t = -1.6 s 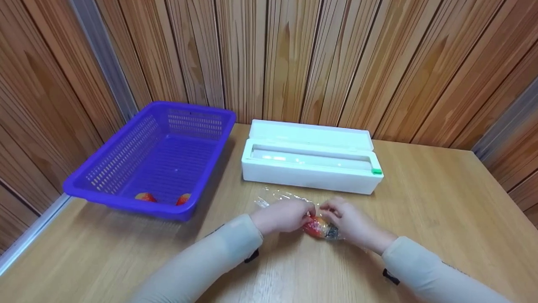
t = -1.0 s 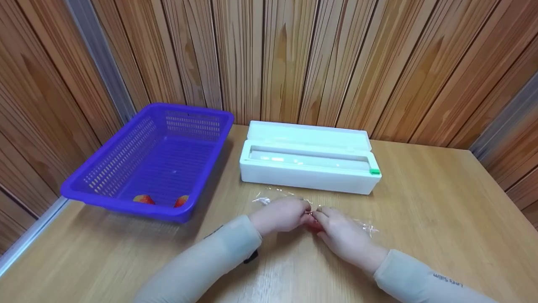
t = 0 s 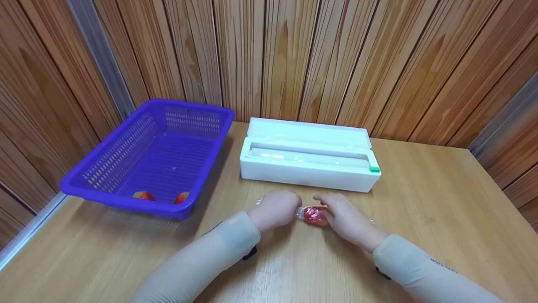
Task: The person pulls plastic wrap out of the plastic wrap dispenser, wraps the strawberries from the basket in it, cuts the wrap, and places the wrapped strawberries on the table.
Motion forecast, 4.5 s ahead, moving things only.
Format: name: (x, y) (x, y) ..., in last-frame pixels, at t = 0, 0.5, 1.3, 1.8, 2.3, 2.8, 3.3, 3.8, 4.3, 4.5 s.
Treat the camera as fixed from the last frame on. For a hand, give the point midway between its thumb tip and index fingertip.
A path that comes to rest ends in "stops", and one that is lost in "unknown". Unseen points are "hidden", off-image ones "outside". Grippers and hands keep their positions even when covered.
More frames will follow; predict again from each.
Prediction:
red strawberry: (315, 215) (318, 213) (318, 198) (317, 190) (325, 187) (325, 190) (323, 193) (331, 189) (349, 196) (357, 197)
clear plastic wrap sheet: (310, 214) (313, 212) (316, 197) (317, 189) (325, 187) (325, 190) (323, 193) (331, 189) (349, 194) (357, 195)
left hand: (300, 210) (300, 207) (320, 199) (324, 191) (328, 188) (329, 189) (332, 194) (336, 193) (348, 195) (355, 196)
right hand: (320, 210) (320, 214) (319, 201) (321, 193) (345, 175) (342, 180) (345, 184) (349, 188) (361, 188) (368, 190)

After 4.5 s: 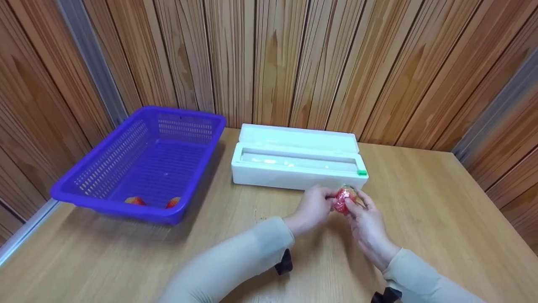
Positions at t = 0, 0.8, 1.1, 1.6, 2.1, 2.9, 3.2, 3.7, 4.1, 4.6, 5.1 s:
red strawberry: (345, 199) (376, 199) (385, 197) (383, 197) (383, 197) (384, 198) (383, 199) hidden hidden hidden hidden
clear plastic wrap sheet: (345, 198) (376, 197) (385, 195) (383, 196) (382, 195) (383, 196) (381, 198) hidden hidden hidden hidden
left hand: (343, 199) (374, 200) (387, 203) (389, 204) (388, 203) (318, 174) (273, 161) (256, 162) (254, 162) (258, 162) (268, 161)
right hand: (356, 192) (386, 195) (393, 192) (389, 192) (389, 193) (393, 191) (390, 182) (355, 172) (352, 174) (352, 170) (353, 158)

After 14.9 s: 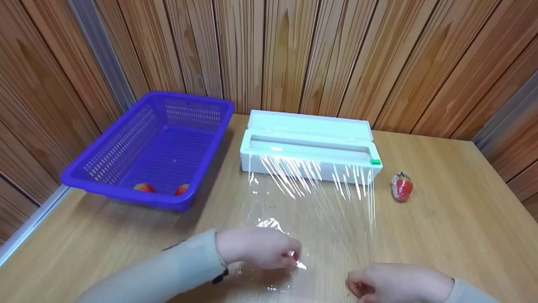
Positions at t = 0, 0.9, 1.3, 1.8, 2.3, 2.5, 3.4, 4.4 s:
red strawberry: (182, 189) (182, 189) (182, 189) (182, 189) (182, 189) (182, 189) (182, 187) (187, 168)
left hand: (295, 267) (311, 293) (306, 295) (281, 287) (243, 263) (236, 226) (192, 188) (192, 170)
right hand: (362, 302) (336, 283) (307, 275) (307, 281) stops

